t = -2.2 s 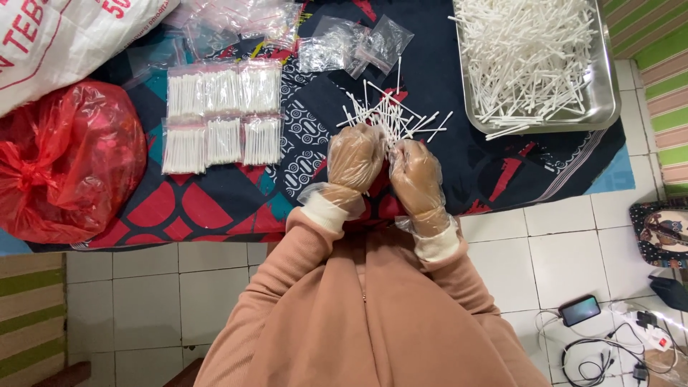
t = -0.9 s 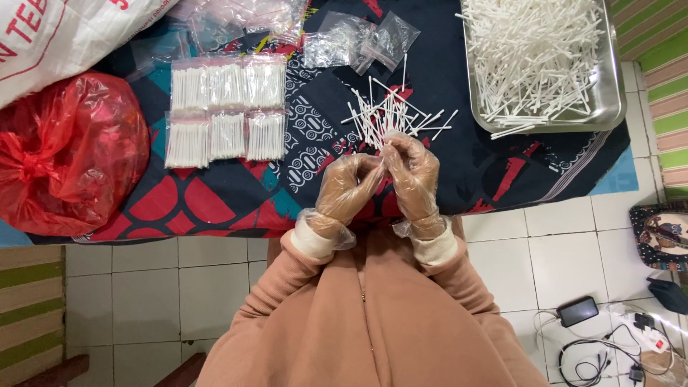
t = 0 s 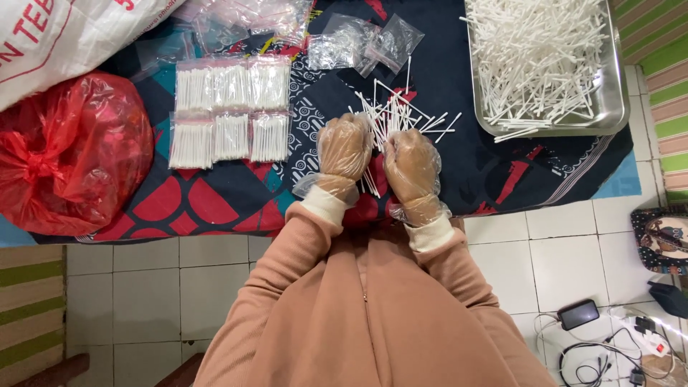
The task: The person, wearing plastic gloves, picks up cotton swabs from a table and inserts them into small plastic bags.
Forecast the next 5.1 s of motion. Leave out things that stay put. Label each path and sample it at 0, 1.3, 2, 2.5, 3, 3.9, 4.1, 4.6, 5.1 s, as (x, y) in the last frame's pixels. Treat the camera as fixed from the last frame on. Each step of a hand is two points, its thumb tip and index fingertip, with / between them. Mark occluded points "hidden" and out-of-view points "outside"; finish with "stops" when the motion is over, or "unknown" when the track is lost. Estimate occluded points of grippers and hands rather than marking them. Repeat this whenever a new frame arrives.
left hand: (369, 136)/(363, 133) (386, 150)/(387, 149) (360, 140)/(357, 135) (371, 145)/(364, 126) (387, 136)/(384, 112) (391, 174)/(389, 170) (371, 163)/(369, 162) (386, 127)/(370, 137) (398, 160)/(389, 162)
right hand: (386, 145)/(392, 146) (405, 141)/(406, 139) (379, 150)/(378, 148) (379, 149)/(387, 151) (400, 147)/(397, 149) (404, 131)/(412, 124) (380, 149)/(378, 143) (390, 147)/(387, 145) (402, 139)/(408, 130)

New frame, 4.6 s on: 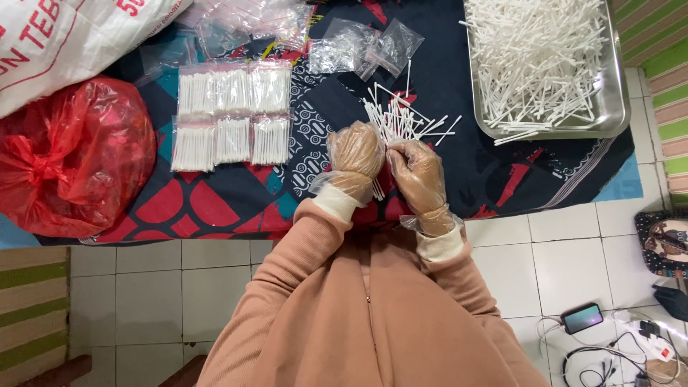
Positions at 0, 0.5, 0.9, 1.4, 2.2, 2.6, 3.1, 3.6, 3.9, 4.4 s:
white cotton swab: hidden (397, 161) (404, 170) (397, 168) (374, 172) hidden hidden hidden hidden hidden
left hand: (387, 131)/(371, 141) (399, 164)/(390, 166) (402, 180)/(403, 177) (396, 171)/(401, 173) (376, 152)/(372, 154) (384, 148)/(378, 139) (390, 153)/(383, 141) (385, 135)/(388, 130) (382, 141)/(386, 141) (378, 165)/(379, 166)
right hand: (391, 152)/(388, 149) (402, 144)/(408, 135) (416, 150)/(418, 149) (405, 154)/(414, 155) (376, 174)/(370, 162) (397, 152)/(407, 141) (405, 149)/(407, 150) (402, 154)/(399, 157) (397, 160)/(397, 158) (379, 157)/(378, 155)

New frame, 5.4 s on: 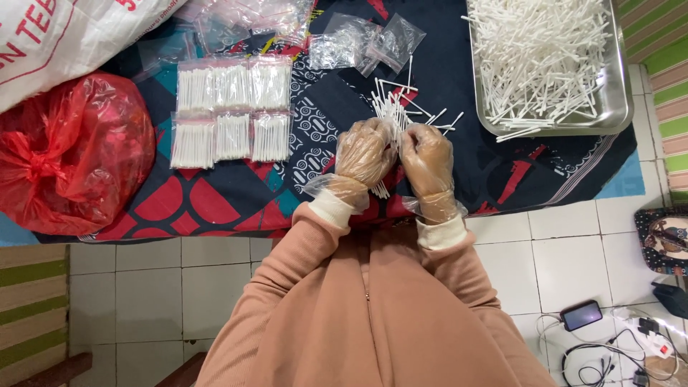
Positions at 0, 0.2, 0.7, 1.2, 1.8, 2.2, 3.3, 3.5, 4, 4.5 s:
left hand: (396, 152)/(386, 138) (391, 144)/(387, 128) (397, 136)/(399, 135) (376, 133)/(378, 139) (385, 144)/(384, 141) (392, 154)/(380, 145) (390, 141)/(391, 130) (383, 152)/(376, 137) (355, 173)/(350, 173) (378, 155)/(376, 153)
right hand: (404, 134)/(406, 137) (410, 132)/(409, 134) (396, 154)/(391, 156) (413, 136)/(411, 143) (382, 161)/(378, 159) (400, 153)/(407, 147) (394, 165)/(391, 162) (383, 170)/(378, 170) (380, 176)/(380, 177) (399, 151)/(403, 147)

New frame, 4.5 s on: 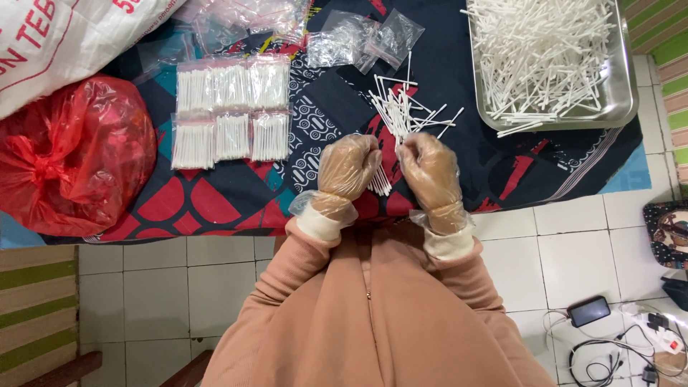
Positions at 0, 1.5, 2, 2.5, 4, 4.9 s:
left hand: (378, 152)/(376, 151) (388, 139)/(389, 128) (387, 142)/(379, 121) (396, 139)/(394, 125) (378, 161)/(370, 159) (402, 155)/(396, 137)
right hand: (399, 148)/(403, 144) (391, 154)/(386, 154) (405, 143)/(408, 134) (405, 120)/(408, 111) (378, 149)/(374, 145) (417, 126)/(416, 128)

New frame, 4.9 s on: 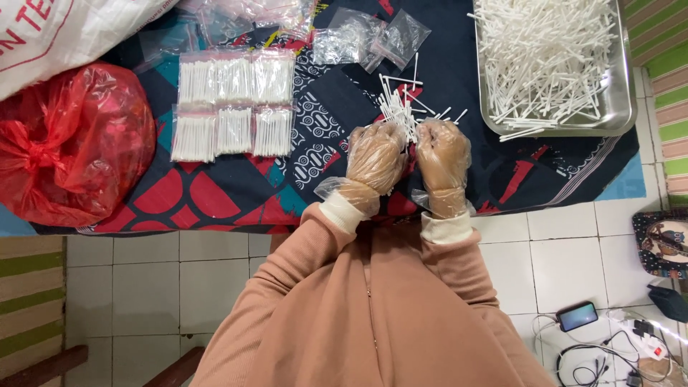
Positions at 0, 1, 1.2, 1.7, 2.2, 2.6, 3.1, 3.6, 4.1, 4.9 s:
white cotton swab: hidden (377, 126) (377, 126) (377, 126) (377, 126) (377, 126) (377, 126) (376, 125) (397, 149) hidden
left hand: (405, 157)/(400, 140) (402, 173)/(393, 171) (388, 158)/(380, 156) (383, 131)/(378, 131) (404, 153)/(388, 152) (394, 163)/(388, 164) (378, 144)/(375, 138) (375, 128)/(366, 129) (393, 146)/(387, 144) (378, 159)/(378, 152)
right hand: (423, 129)/(422, 131) (395, 145)/(397, 138) (388, 146)/(388, 142) (411, 137)/(410, 134) (419, 130)/(417, 129) (416, 137)/(415, 134) (389, 168)/(388, 169) (394, 157)/(397, 152) (402, 147)/(398, 144) (399, 151)/(403, 143)

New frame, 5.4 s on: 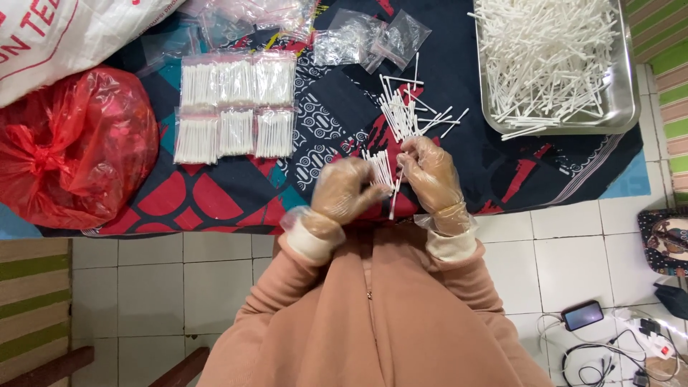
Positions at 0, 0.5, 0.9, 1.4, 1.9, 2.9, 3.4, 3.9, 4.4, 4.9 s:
white cotton swab: (393, 204) (391, 202) (382, 189) (379, 170) (405, 160) (394, 168) (398, 175) hidden hidden hidden
left hand: (386, 190)/(372, 183) (395, 198)/(380, 198) (385, 199)/(373, 202) (377, 181)/(372, 180) (371, 172)/(372, 168) (380, 194)/(363, 162) (384, 149)/(374, 129) (391, 145)/(393, 131) (395, 137)/(388, 125) (399, 113)/(399, 117)
right hand: (401, 155)/(401, 150) (396, 154)/(403, 147) (401, 149)/(400, 152) (381, 170)/(375, 167) (414, 173)/(412, 172) (385, 192)/(396, 161) (418, 141)/(420, 133) (404, 129)/(414, 126) (410, 120)/(411, 118) (411, 128)/(409, 133)

